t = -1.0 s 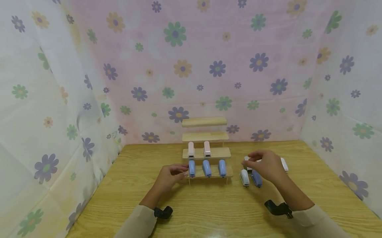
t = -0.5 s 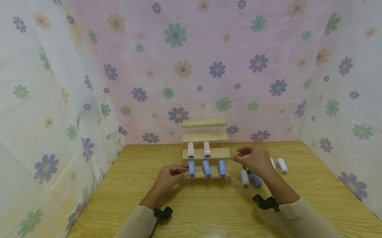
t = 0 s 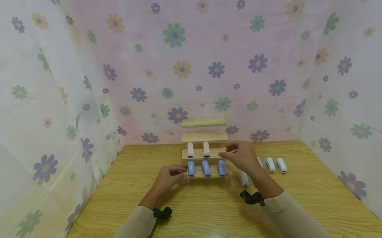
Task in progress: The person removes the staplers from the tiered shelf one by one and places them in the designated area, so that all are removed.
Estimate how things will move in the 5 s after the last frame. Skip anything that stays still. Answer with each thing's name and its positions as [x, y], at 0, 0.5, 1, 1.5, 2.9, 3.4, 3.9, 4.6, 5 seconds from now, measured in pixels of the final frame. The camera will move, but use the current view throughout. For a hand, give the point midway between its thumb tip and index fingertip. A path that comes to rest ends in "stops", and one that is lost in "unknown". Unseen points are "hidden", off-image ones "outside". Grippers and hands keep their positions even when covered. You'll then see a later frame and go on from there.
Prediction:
pink mini stapler: [207, 149] [207, 149] [207, 149] [206, 149] [210, 148] [222, 152] [234, 153] [245, 157] [254, 162]
right hand: [225, 151] [214, 147] [210, 145] [209, 145] [214, 142] [226, 146] [240, 148] [251, 152] [257, 157]

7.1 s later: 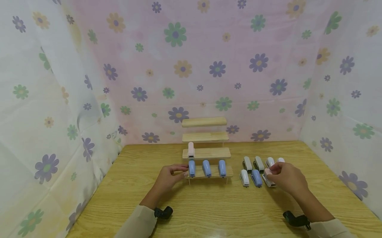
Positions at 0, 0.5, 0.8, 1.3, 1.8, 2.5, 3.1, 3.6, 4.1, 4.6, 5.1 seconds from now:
right hand: [272, 174] [272, 174] [272, 174] [272, 175] [272, 174] [262, 162] [247, 151] [236, 148] [219, 147] [206, 148] [196, 148]

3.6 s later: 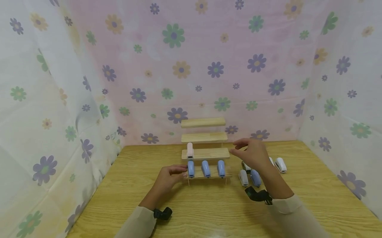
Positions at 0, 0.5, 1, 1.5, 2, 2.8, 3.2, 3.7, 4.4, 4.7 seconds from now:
pink mini stapler: [190, 150] [190, 150] [190, 150] [190, 150] [190, 149] [189, 149] [191, 150] [198, 149] [211, 151] [218, 153]
right hand: [235, 148] [218, 147] [205, 148] [195, 148] [191, 150] [191, 151] [193, 152] [200, 150] [214, 151] [223, 154]

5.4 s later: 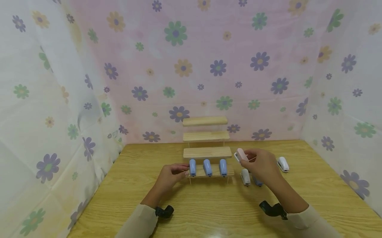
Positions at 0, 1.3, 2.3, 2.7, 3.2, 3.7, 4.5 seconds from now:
pink mini stapler: [241, 156] [280, 169] [280, 175] stops
right hand: [246, 157] [286, 170] [285, 176] [284, 177] [285, 176] [284, 171] [264, 163]

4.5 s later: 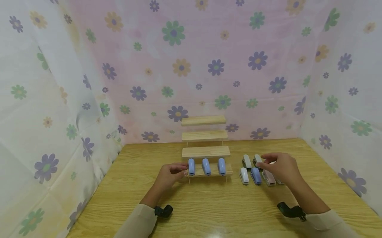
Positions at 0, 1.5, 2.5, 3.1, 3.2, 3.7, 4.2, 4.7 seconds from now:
blue mini stapler: [221, 167] [221, 167] [221, 167] [221, 166] [222, 166] [222, 166] [226, 165] [239, 164]
right hand: [262, 161] [234, 163] [226, 167] [224, 167] [224, 167] [225, 167] [230, 167] [243, 166]

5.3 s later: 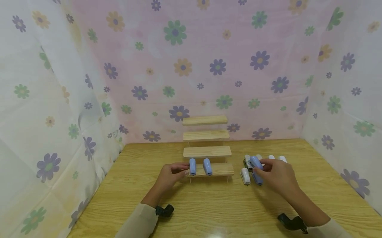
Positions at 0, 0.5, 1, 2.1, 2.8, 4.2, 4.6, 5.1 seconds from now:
blue mini stapler: [255, 164] [271, 164] [283, 165] [292, 173] [290, 174] [291, 179] [291, 179] hidden
right hand: [260, 167] [275, 166] [287, 166] [298, 176] [297, 179] [294, 174] [276, 167] [252, 159]

